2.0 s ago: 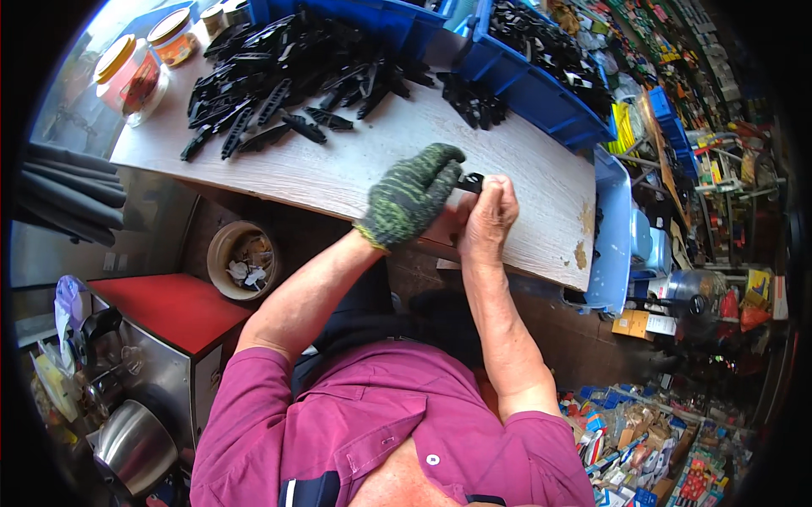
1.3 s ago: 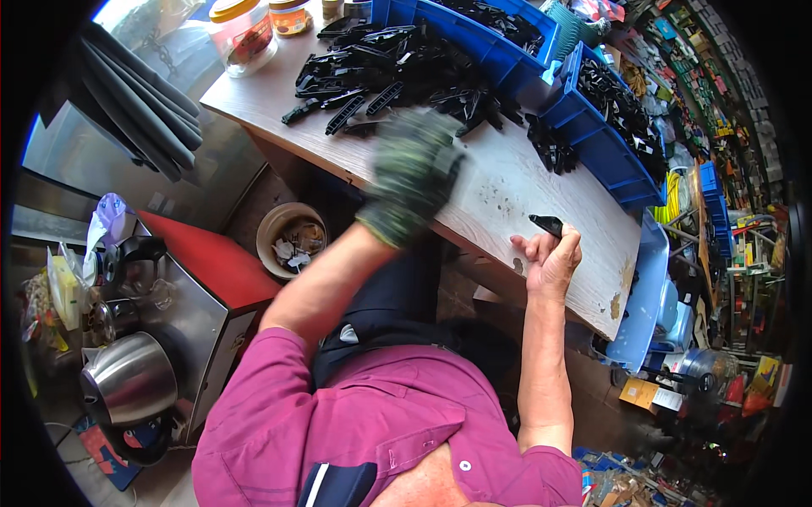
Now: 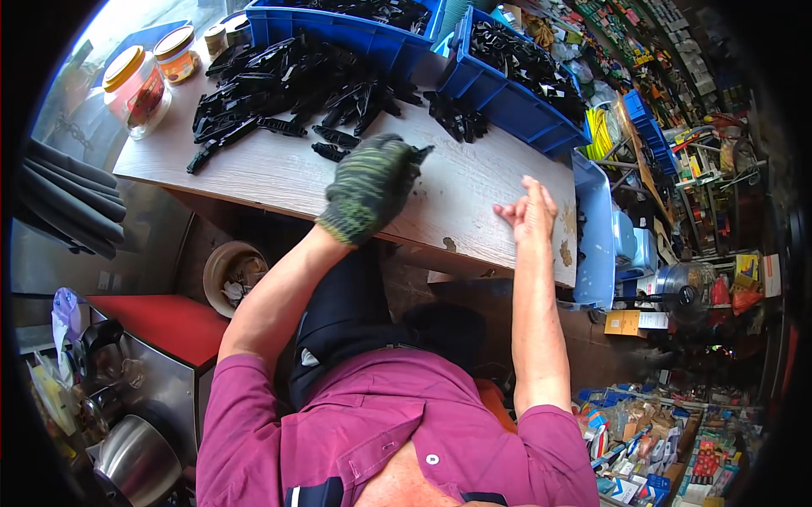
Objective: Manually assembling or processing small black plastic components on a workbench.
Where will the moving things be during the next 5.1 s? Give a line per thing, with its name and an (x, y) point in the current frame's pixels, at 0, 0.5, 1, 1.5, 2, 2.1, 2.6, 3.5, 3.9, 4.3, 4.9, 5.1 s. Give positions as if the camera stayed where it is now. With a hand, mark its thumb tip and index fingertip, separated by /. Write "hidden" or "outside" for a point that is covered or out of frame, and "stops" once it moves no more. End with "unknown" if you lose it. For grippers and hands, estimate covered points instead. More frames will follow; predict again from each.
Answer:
long black plastic part: (417, 156) (421, 166) (407, 143) (425, 177) (444, 202) (444, 191) (447, 187) (475, 206) (488, 208) (511, 199) hidden hidden
long black plastic part: (330, 152) (330, 152) (330, 152) (330, 152) (330, 152) (330, 152) (330, 152) (330, 152) (330, 152) (348, 149) (406, 165) (411, 163)
small black plastic clip: hidden hidden (461, 135) (467, 148) (451, 190) (448, 187) (450, 184) (483, 200) (504, 200) (520, 199) hidden hidden
left hand: (406, 165)/(404, 152) (418, 170)/(416, 158) (417, 177)/(416, 167) (420, 173)/(416, 155) (442, 195)/(448, 178) (437, 190)/(444, 175) (438, 169)/(436, 161) (459, 207)/(458, 194) (480, 207)/(478, 184) (324, 134)/(314, 128) (387, 174)/(383, 164) (392, 175)/(389, 167)
right hand: (529, 177)/(526, 183) (475, 150)/(476, 159) (454, 136)/(459, 138) (468, 147)/(467, 154) (455, 185)/(448, 186) (452, 182)/(445, 185) (457, 177)/(445, 186) (501, 191)/(486, 208) (502, 194)/(494, 208) (533, 192)/(520, 205) (506, 155)/(509, 161) (470, 141)/(477, 143)

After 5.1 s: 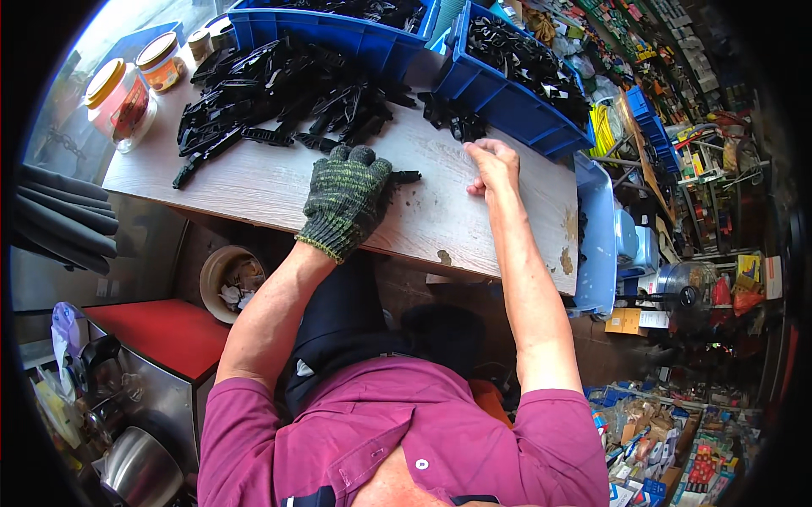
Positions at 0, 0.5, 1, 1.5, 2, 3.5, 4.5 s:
long black plastic part: (400, 177) (400, 177) (400, 176) (410, 191) (410, 181) (442, 202) (455, 203)
small black plastic clip: hidden (466, 136) (464, 143) (419, 194) (420, 197) (454, 196) (459, 197)
left hand: (384, 183)/(381, 174) (386, 181)/(384, 168) (386, 181)/(383, 167) (397, 197)/(413, 168) (411, 208)/(411, 198) (423, 187)/(425, 189) (429, 212)/(431, 186)
right hand: (468, 143)/(475, 144) (462, 142)/(472, 143) (459, 151)/(470, 149) (423, 193)/(424, 194) (427, 196)/(424, 208) (470, 189)/(456, 202) (475, 192)/(462, 207)

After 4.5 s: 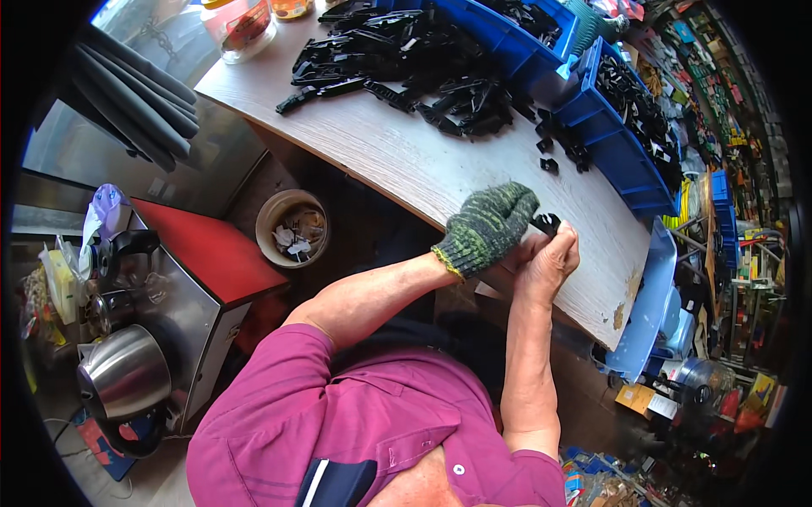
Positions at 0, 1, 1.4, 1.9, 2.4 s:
long black plastic part: (544, 226) (532, 221) (535, 224) (631, 247) hidden
small black plastic clip: (551, 221) (543, 219) (545, 224) (636, 251) hidden
long black plastic part: (296, 100) (415, 143) (460, 164) (497, 196) (511, 201)
long black plastic part: (390, 96) (390, 96) (444, 132) stops
long black plastic part: (340, 87) (340, 87) (407, 102) stops
left hand: (518, 225)/(529, 201) (327, 97)/(320, 84) (394, 126)/(398, 112) (409, 131)/(408, 105) (490, 205)/(508, 196)
right hand: (566, 222)/(550, 232) (560, 215)/(546, 228) (562, 217)/(549, 232) (642, 252)/(628, 256) (577, 195)/(579, 196)

